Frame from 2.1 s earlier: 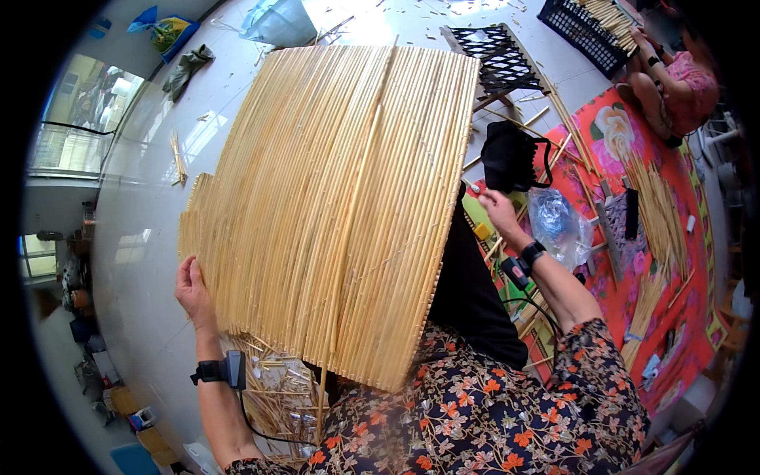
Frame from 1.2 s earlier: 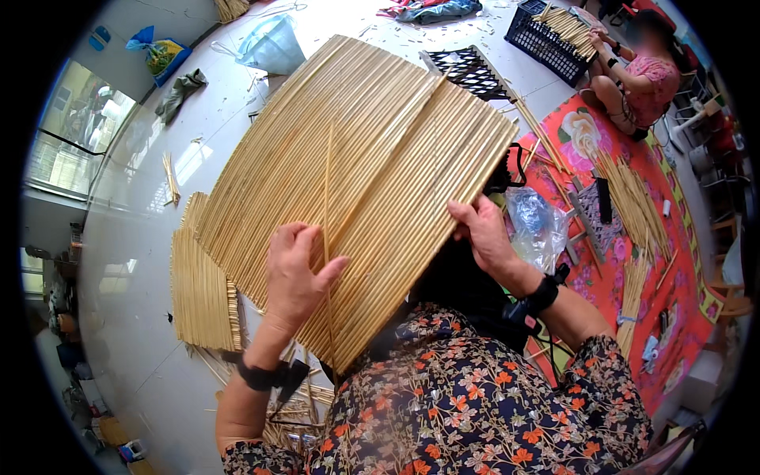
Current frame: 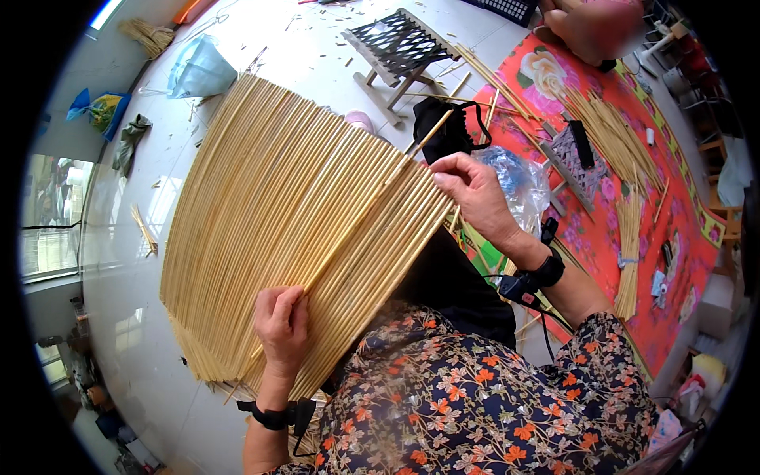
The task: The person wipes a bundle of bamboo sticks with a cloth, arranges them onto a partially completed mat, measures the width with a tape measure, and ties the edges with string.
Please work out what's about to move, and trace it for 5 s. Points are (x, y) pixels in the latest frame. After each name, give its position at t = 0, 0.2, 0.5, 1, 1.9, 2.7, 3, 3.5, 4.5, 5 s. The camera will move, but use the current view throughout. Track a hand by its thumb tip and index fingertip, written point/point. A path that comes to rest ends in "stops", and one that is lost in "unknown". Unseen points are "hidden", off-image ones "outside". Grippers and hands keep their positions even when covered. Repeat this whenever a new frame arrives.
woven bamboo mat: (297, 226) (291, 226) (291, 229) (282, 231) (283, 241) (284, 244) (285, 244) (283, 246) (275, 252) (280, 253)
pair of thin bamboo sticks: (342, 247) (341, 255) (342, 259) (347, 286) (359, 301) (373, 300) (374, 301) (375, 296) (372, 296) (377, 284)
left hand: (299, 300)/(298, 292) (300, 309)/(299, 300) (302, 316)/(301, 306) (313, 325)/(311, 312) (322, 349)/(317, 333) (332, 352)/(325, 335) (335, 351)/(329, 336) (351, 333)/(353, 309) (341, 337)/(356, 311) (358, 317)/(358, 296)
right hand: (439, 177)/(434, 172) (431, 170)/(428, 157) (446, 127)/(439, 130) (429, 197)/(425, 201) (415, 248)/(398, 242) (424, 248)/(413, 244) (424, 248)/(413, 242) (420, 249)/(406, 243) (407, 271)/(387, 269) (399, 267)/(386, 266)

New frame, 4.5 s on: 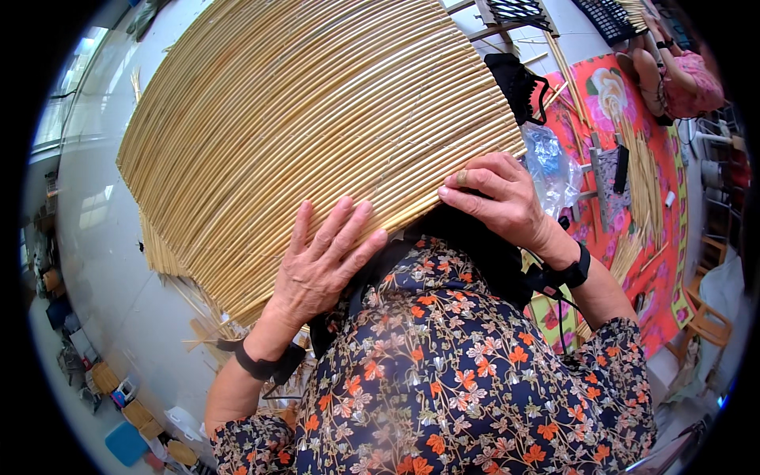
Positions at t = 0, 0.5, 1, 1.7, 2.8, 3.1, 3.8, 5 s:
woven bamboo mat: (311, 125) (315, 124) (309, 115) (240, 133) (221, 157) (230, 151) (276, 126) (287, 108)
pair of thin bamboo sticks: (392, 221) (404, 211) (422, 182) (370, 182) (359, 207) (368, 203) (390, 177) (352, 163)
white string: hidden hidden hidden (463, 163) (463, 163) (469, 171) (662, 127) (527, 171)
left hand: (350, 257)/(383, 230) (382, 238)/(395, 212) (380, 214)/(402, 176) (319, 225)/(356, 179) (319, 252)/(339, 203) (322, 245)/(346, 200) (357, 219)/(377, 177) (365, 173)/(374, 163)
right hand: (465, 204)/(449, 192) (457, 196)/(446, 188) (476, 171)/(478, 158) (488, 193)/(484, 187) (453, 194)/(455, 192) (464, 202)/(467, 203) (529, 193)/(531, 187) (396, 209)/(395, 204)

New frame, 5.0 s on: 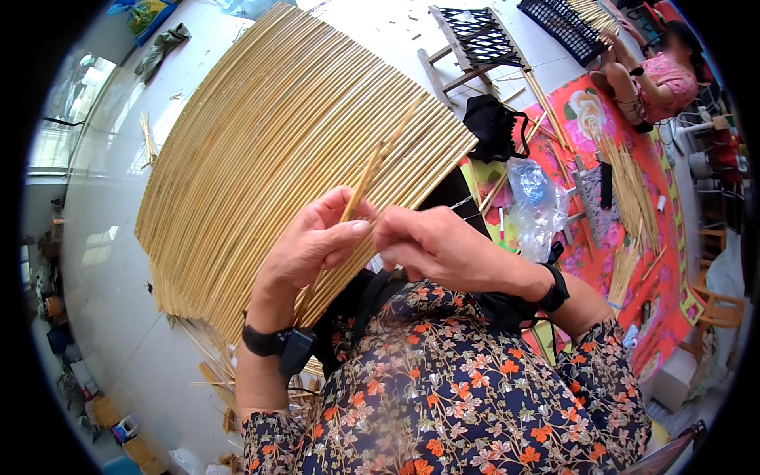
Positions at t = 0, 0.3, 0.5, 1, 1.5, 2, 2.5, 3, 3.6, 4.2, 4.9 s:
pair of thin bamboo sticks: (350, 211) (349, 218) (345, 214) (326, 220) (326, 220) (332, 224) (329, 219) (318, 217) (327, 210) (326, 218) (327, 219)
white string: (461, 205) (383, 231) (407, 231) (389, 227) (426, 211) (426, 219) (393, 238) (347, 235) (329, 240) (354, 227) (348, 235)
left hand: (362, 220)/(369, 211) (365, 225)/(372, 225) (362, 217)/(372, 214) (358, 224)/(358, 226) (356, 226)/(355, 229) (363, 238)/(358, 244) (361, 228)/(378, 219) (351, 221)/(353, 226) (350, 220)/(353, 229) (348, 227)/(344, 237) (355, 228)/(354, 233)
right hand: (389, 248)/(389, 244) (395, 219)/(393, 217) (421, 215)/(418, 215) (426, 223)/(423, 222) (507, 184)/(503, 187) (452, 215)/(454, 209) (393, 228)/(392, 220) (375, 210)/(374, 209) (363, 213)/(357, 208) (469, 353)/(449, 357) (381, 210)/(376, 218)

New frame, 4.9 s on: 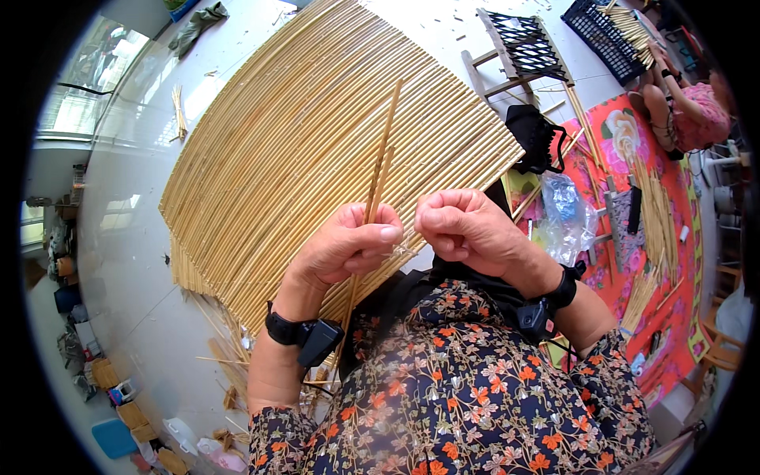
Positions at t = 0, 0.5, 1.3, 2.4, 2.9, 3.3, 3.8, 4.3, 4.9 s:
pair of thin bamboo sticks: (368, 216) (373, 213) (373, 211) (363, 206) (358, 204) (358, 204) (365, 211) (366, 215) (360, 219)
white string: (407, 243) (409, 239) (413, 237) (399, 234) (407, 233) (423, 221) (439, 223) (461, 231) (396, 235)
left hand: (395, 228)/(394, 232) (399, 220)/(398, 228) (400, 222)/(397, 227) (383, 204)/(389, 207) (378, 204)/(385, 205) (379, 205)/(384, 207) (383, 216)/(386, 219) (388, 226)/(387, 231) (379, 227)/(383, 230)
right hand: (425, 214)/(419, 221) (434, 214)/(434, 208) (441, 221)/(447, 203) (416, 253)/(416, 247) (446, 256)/(446, 256) (516, 222)/(511, 224) (554, 183)/(544, 188) (579, 199)/(578, 202) (423, 218)/(408, 211)

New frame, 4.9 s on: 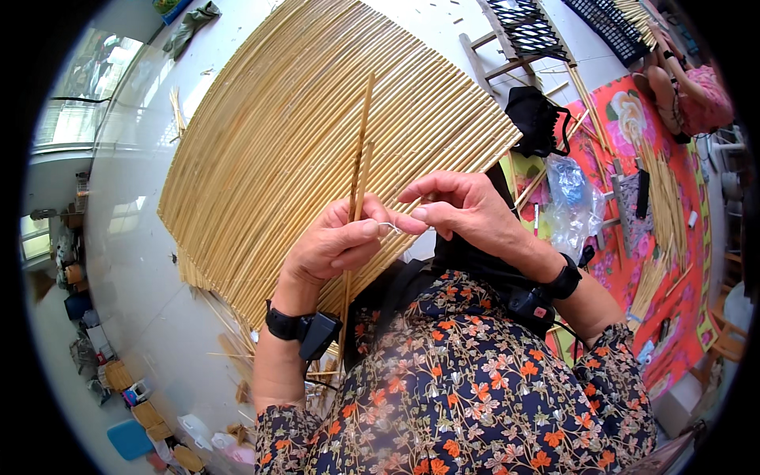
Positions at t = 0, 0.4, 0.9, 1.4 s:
pair of thin bamboo sticks: (354, 211) (356, 212) (362, 203) (394, 210)
white string: (392, 227) (395, 230) (485, 229) (455, 223)
left hand: (374, 220)/(377, 222) (378, 222)/(383, 226) (373, 201)/(404, 219) (410, 216)/(421, 242)
right hand: (418, 208)/(404, 201) (404, 208)/(396, 214) (485, 202)/(491, 219) (437, 162)/(428, 166)

